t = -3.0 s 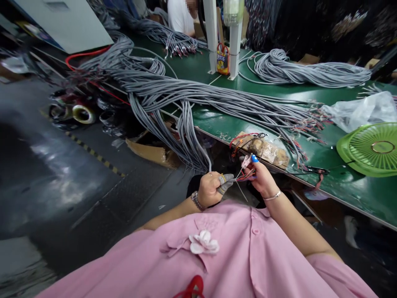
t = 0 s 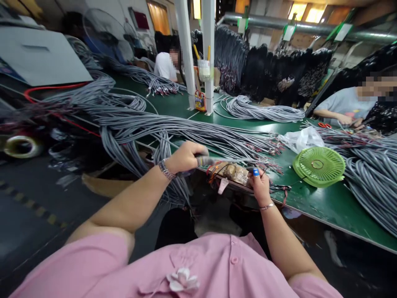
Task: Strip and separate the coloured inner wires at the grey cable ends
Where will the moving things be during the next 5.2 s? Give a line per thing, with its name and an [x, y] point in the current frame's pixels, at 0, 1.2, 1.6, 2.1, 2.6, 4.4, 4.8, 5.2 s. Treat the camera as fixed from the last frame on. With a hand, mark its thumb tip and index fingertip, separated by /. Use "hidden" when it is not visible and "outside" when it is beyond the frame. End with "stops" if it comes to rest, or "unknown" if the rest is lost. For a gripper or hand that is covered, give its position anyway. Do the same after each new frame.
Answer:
grey cable with coloured inner wires: [202, 160] [138, 223] [141, 232] [156, 228] [186, 215] [185, 218] stops
left hand: [210, 155]/[202, 157] [154, 225]/[159, 225] [152, 233]/[155, 230] [169, 230]/[169, 226] [200, 209]/[199, 212] [195, 213]/[194, 215] stops

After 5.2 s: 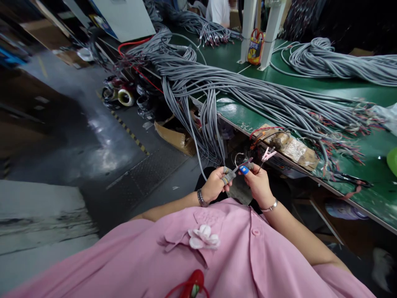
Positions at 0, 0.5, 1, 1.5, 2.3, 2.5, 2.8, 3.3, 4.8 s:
grey cable with coloured inner wires: [226, 175] [222, 171] [222, 174] [221, 175] [221, 176] [221, 175] [218, 169] [229, 166] [246, 169]
left hand: [235, 174]/[231, 177] [229, 168]/[226, 171] [230, 177]/[229, 177] [230, 174]/[228, 177] [229, 175]/[228, 176] [230, 174]/[228, 175] [225, 167]/[224, 169] [235, 166]/[236, 168] [254, 171]/[251, 175]
right hand: [241, 168]/[241, 169] [232, 193]/[225, 193] [251, 178]/[250, 170] [245, 188]/[237, 187] [235, 178]/[237, 175] [236, 177]/[237, 184] [228, 194]/[232, 199] [279, 166]/[265, 172] [282, 154]/[266, 159]

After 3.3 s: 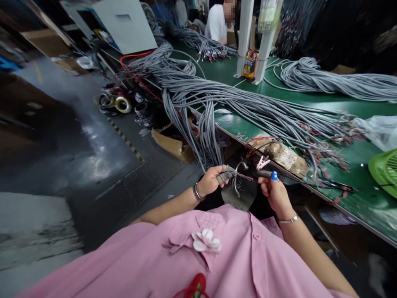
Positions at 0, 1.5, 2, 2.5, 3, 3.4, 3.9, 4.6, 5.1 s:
grey cable with coloured inner wires: [226, 175] [242, 177] [232, 182] [241, 173] [242, 180] [232, 186] [226, 186] [230, 197] [231, 196]
left hand: [231, 175]/[232, 176] [249, 179]/[247, 182] [240, 186]/[240, 186] [252, 174]/[250, 176] [251, 182]/[249, 184] [239, 192]/[240, 192] [233, 189]/[237, 184] [236, 204]/[237, 204] [239, 201]/[233, 205]
right hand: [272, 174]/[260, 179] [275, 163]/[260, 168] [273, 163]/[261, 170] [270, 157]/[260, 164] [273, 160]/[260, 167] [262, 185]/[257, 187] [250, 198]/[255, 203] [255, 201]/[252, 202] [248, 202]/[242, 197]

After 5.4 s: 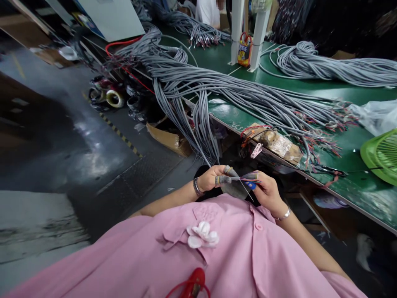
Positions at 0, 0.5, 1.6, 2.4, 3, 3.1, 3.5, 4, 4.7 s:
grey cable with coloured inner wires: [226, 178] [211, 165] [217, 178] [219, 169] [216, 167] [217, 168] [220, 171] [222, 183] [241, 155]
left hand: [229, 181]/[234, 179] [218, 163]/[219, 168] [221, 179]/[224, 180] [225, 171]/[226, 173] [219, 165]/[221, 170] [220, 165]/[222, 171] [223, 171]/[225, 175] [229, 188]/[231, 192] [246, 156]/[248, 156]
right hand: [249, 182]/[242, 179] [243, 185]/[238, 180] [241, 181]/[242, 175] [248, 185]/[240, 178] [238, 192]/[234, 187] [234, 188]/[230, 182] [233, 172]/[235, 166] [249, 166]/[249, 168] [263, 148]/[258, 157]

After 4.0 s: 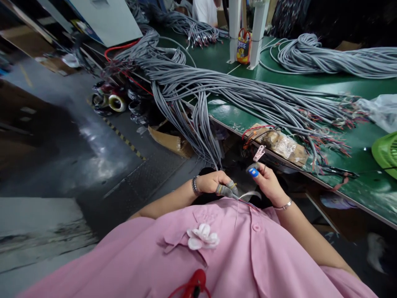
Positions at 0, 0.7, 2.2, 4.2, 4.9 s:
grey cable with coloured inner wires: [225, 190] [243, 159] [236, 170] hidden hidden
left hand: [231, 196]/[234, 198] [249, 161]/[251, 160] [239, 171]/[242, 170] [233, 170]/[237, 161] [229, 95]/[230, 85]
right hand: [252, 171]/[252, 172] [266, 151]/[261, 160] [270, 148]/[258, 155] [278, 167]/[276, 164] [294, 155]/[291, 154]

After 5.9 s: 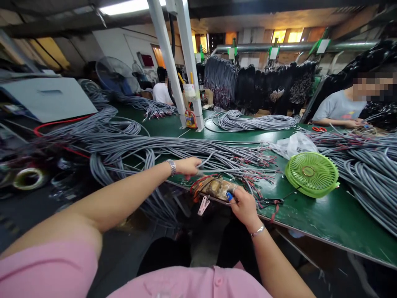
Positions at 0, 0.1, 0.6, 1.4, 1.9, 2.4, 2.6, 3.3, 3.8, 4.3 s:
grey cable strands with coloured inner wires: [198, 169] [196, 141] [151, 93] outside outside [164, 273] [168, 257] [171, 250] [172, 254] [160, 257]
left hand: [201, 175]/[199, 171] [200, 144]/[196, 143] [178, 102]/[184, 112] outside outside [176, 263]/[180, 273] [178, 253]/[181, 262] [181, 246]/[191, 252] [185, 257]/[180, 260] [168, 258]/[176, 254]
right hand: [231, 196]/[231, 199] [230, 197]/[230, 199] [231, 195]/[234, 196] [207, 226]/[208, 221] [160, 267]/[167, 263] [172, 262]/[177, 262] [186, 242]/[191, 234] [191, 240]/[193, 239] [191, 247]/[196, 250] [198, 227]/[200, 231]

